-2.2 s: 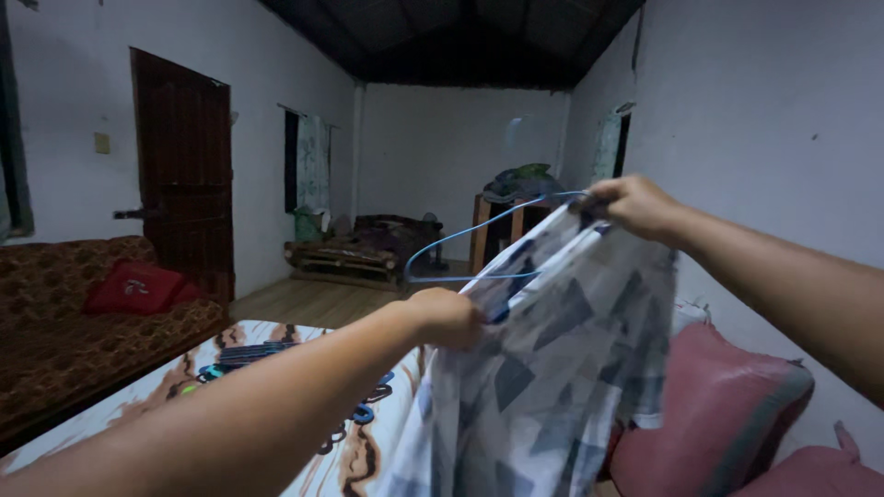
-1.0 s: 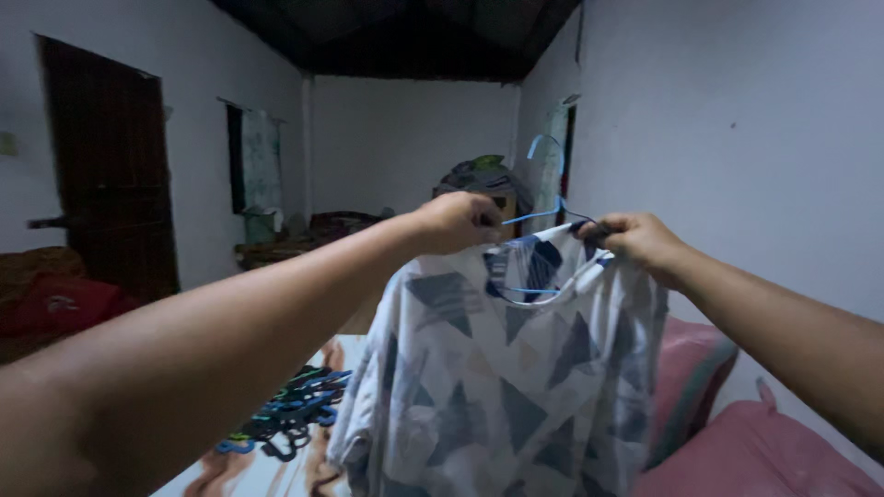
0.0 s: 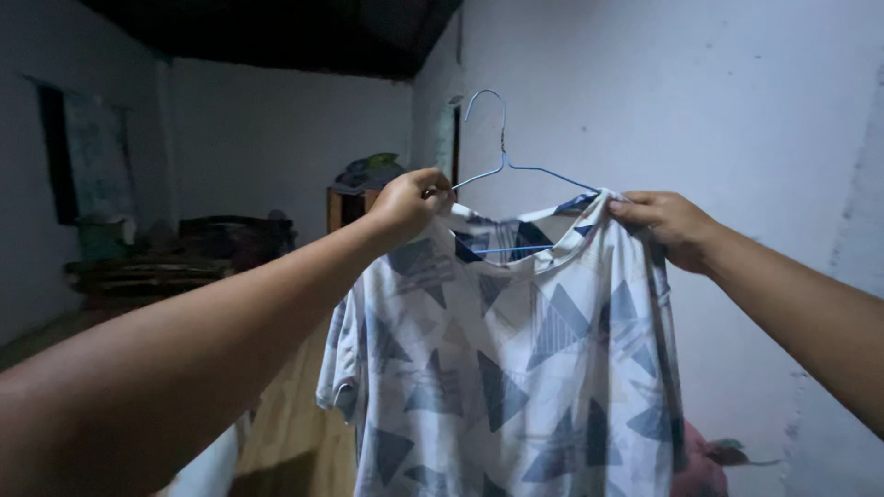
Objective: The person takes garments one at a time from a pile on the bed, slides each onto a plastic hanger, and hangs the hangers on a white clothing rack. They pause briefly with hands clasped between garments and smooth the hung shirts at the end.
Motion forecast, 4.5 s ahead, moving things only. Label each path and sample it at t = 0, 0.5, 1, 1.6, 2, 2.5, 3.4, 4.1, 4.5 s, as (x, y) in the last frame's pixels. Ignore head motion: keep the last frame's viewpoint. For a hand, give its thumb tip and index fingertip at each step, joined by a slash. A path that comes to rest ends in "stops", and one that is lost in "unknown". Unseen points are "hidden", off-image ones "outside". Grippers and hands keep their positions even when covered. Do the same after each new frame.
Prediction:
white T-shirt with blue triangles: (508, 352) (535, 355) (575, 373) (729, 415) outside outside hidden hidden hidden
thin blue wire hanger: (504, 186) (509, 178) (587, 195) (760, 212) outside outside hidden hidden hidden
left hand: (452, 190)/(456, 189) (460, 185)/(463, 185) (525, 201)/(527, 201) (669, 217)/(669, 221) (812, 257)/(829, 248) outside unknown
right hand: (613, 206)/(600, 212) (717, 294)/(698, 315) (823, 275)/(806, 287) outside/(881, 230) outside outside unknown

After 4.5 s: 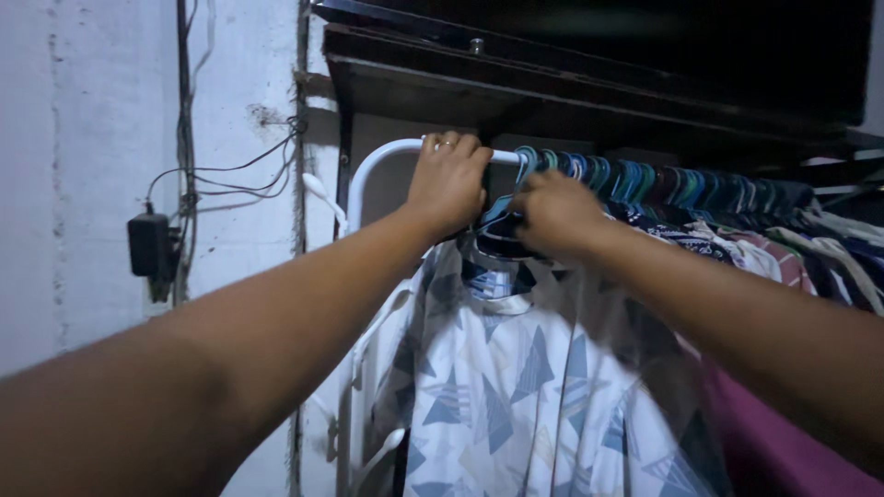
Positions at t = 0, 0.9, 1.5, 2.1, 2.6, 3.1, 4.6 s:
white T-shirt with blue triangles: (539, 380) (553, 379) (584, 369) (579, 370) (553, 378) (582, 388) (570, 384)
bunch of assorted clothes on hangers: (760, 290) (786, 282) (782, 268) (769, 256) (754, 280) (794, 339) (794, 339)
left hand: (479, 185)/(486, 157) (536, 175)/(505, 167) (547, 176)/(520, 163) (530, 168)/(517, 154) (516, 233)/(530, 195) (500, 286)/(499, 293) (489, 483)/(459, 417)
right hand: (521, 238)/(513, 209) (540, 282)/(532, 220) (578, 278)/(565, 220) (556, 275)/(546, 223) (539, 285)/(523, 240) (593, 451)/(566, 407) outside

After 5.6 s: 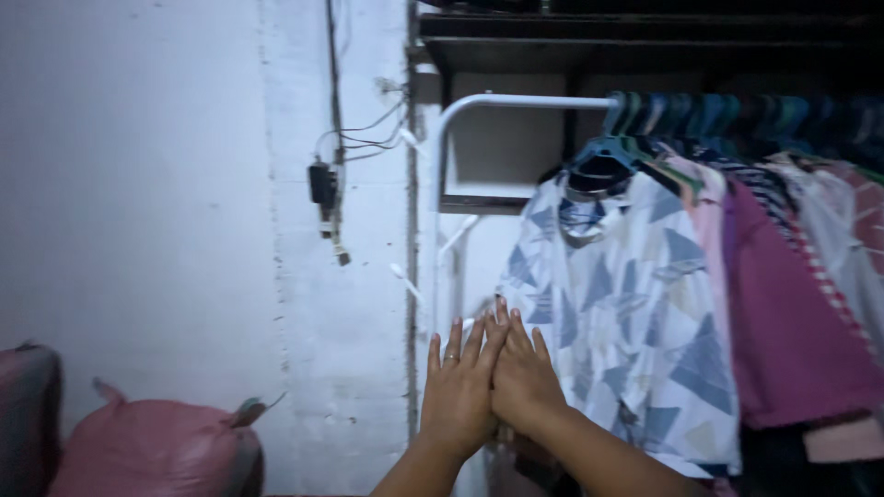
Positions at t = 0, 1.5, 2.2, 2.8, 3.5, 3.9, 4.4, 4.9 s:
left hand: (494, 411)/(499, 324) outside/(38, 444) outside outside unknown
right hand: (483, 377)/(490, 317) outside/(90, 428) outside outside unknown

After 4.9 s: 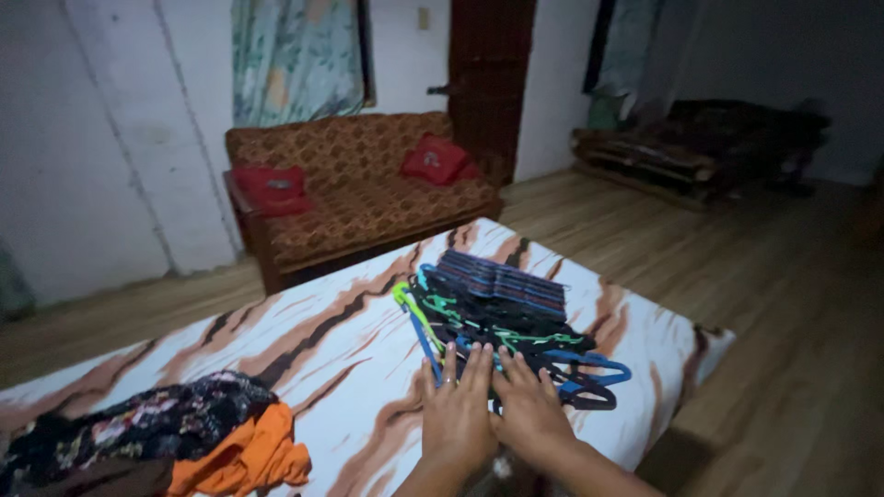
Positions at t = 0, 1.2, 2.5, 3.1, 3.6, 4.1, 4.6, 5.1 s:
black plastic hanger: hidden (486, 399) (123, 454) outside outside (244, 367) (536, 293) (839, 239)
black T-shirt: hidden outside outside outside (265, 475) (374, 410) (583, 449) outside
left hand: (495, 417)/(484, 347) (490, 433)/(480, 419) (160, 487)/(163, 486) outside outside (284, 394)/(290, 370) (587, 356)/(577, 352) outside/(849, 330)
right hand: (487, 415)/(492, 362) (517, 421)/(505, 395) outside outside (266, 417)/(249, 422) (382, 351)/(338, 369) (606, 389)/(581, 400) outside

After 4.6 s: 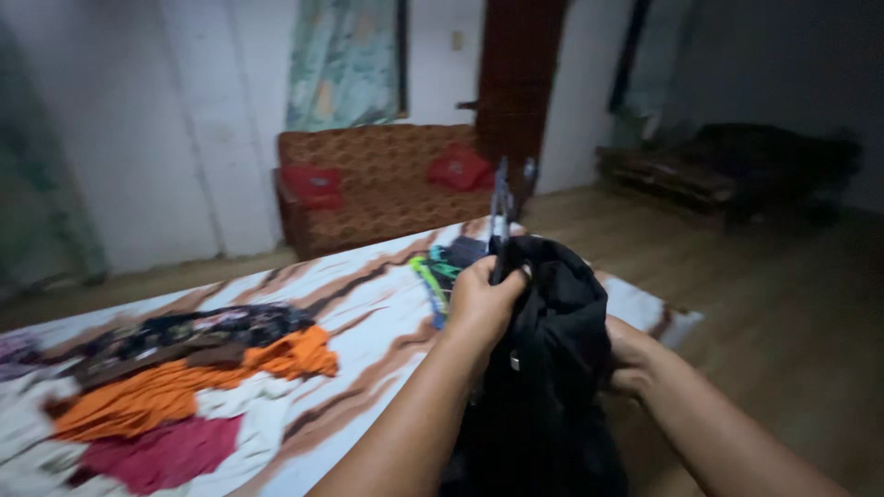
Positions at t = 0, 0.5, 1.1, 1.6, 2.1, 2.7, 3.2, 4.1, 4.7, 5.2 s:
black plastic hanger: (499, 228) (673, 186) outside (805, 142) (866, 179) outside outside hidden hidden hidden
black T-shirt: (541, 366) (669, 377) (876, 413) (825, 378) (843, 486) outside hidden hidden hidden hidden
left hand: (528, 268)/(526, 272) (711, 233)/(688, 249) outside/(870, 307) (849, 175)/(844, 193) (842, 247)/(848, 218) outside outside unknown
right hand: (554, 310)/(537, 320) (731, 293)/(748, 286) outside outside outside unknown

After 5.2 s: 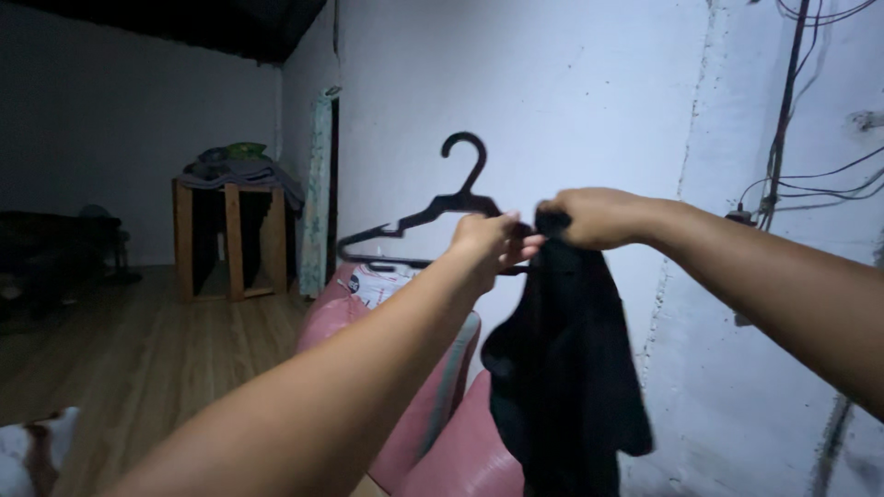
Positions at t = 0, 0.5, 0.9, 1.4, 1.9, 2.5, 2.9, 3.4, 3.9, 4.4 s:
black plastic hanger: (456, 221) (476, 192) (532, 197) (570, 212) (551, 183) (542, 178) (540, 154) (576, 173) (630, 168) (720, 173)
black T-shirt: (566, 366) (529, 360) (539, 358) (530, 356) (539, 355) (526, 348) (535, 351) (560, 380) (591, 385) (669, 394)
left hand: (514, 212)/(523, 228) (487, 304)/(476, 295) (422, 299)/(434, 301) (502, 196)/(500, 203) (462, 195)/(459, 194) (475, 168)/(472, 174) (475, 165)/(476, 171) (503, 178)/(507, 186) (546, 146)/(553, 156) (582, 105)/(607, 114)
right hand: (564, 236)/(552, 230) (557, 225)/(526, 200) (615, 234)/(588, 213) (641, 253)/(621, 224) (641, 217)/(634, 189) (664, 194)/(645, 206) (687, 234)/(690, 215) (745, 194)/(725, 205) (747, 198)/(733, 209) (867, 195)/(851, 200)

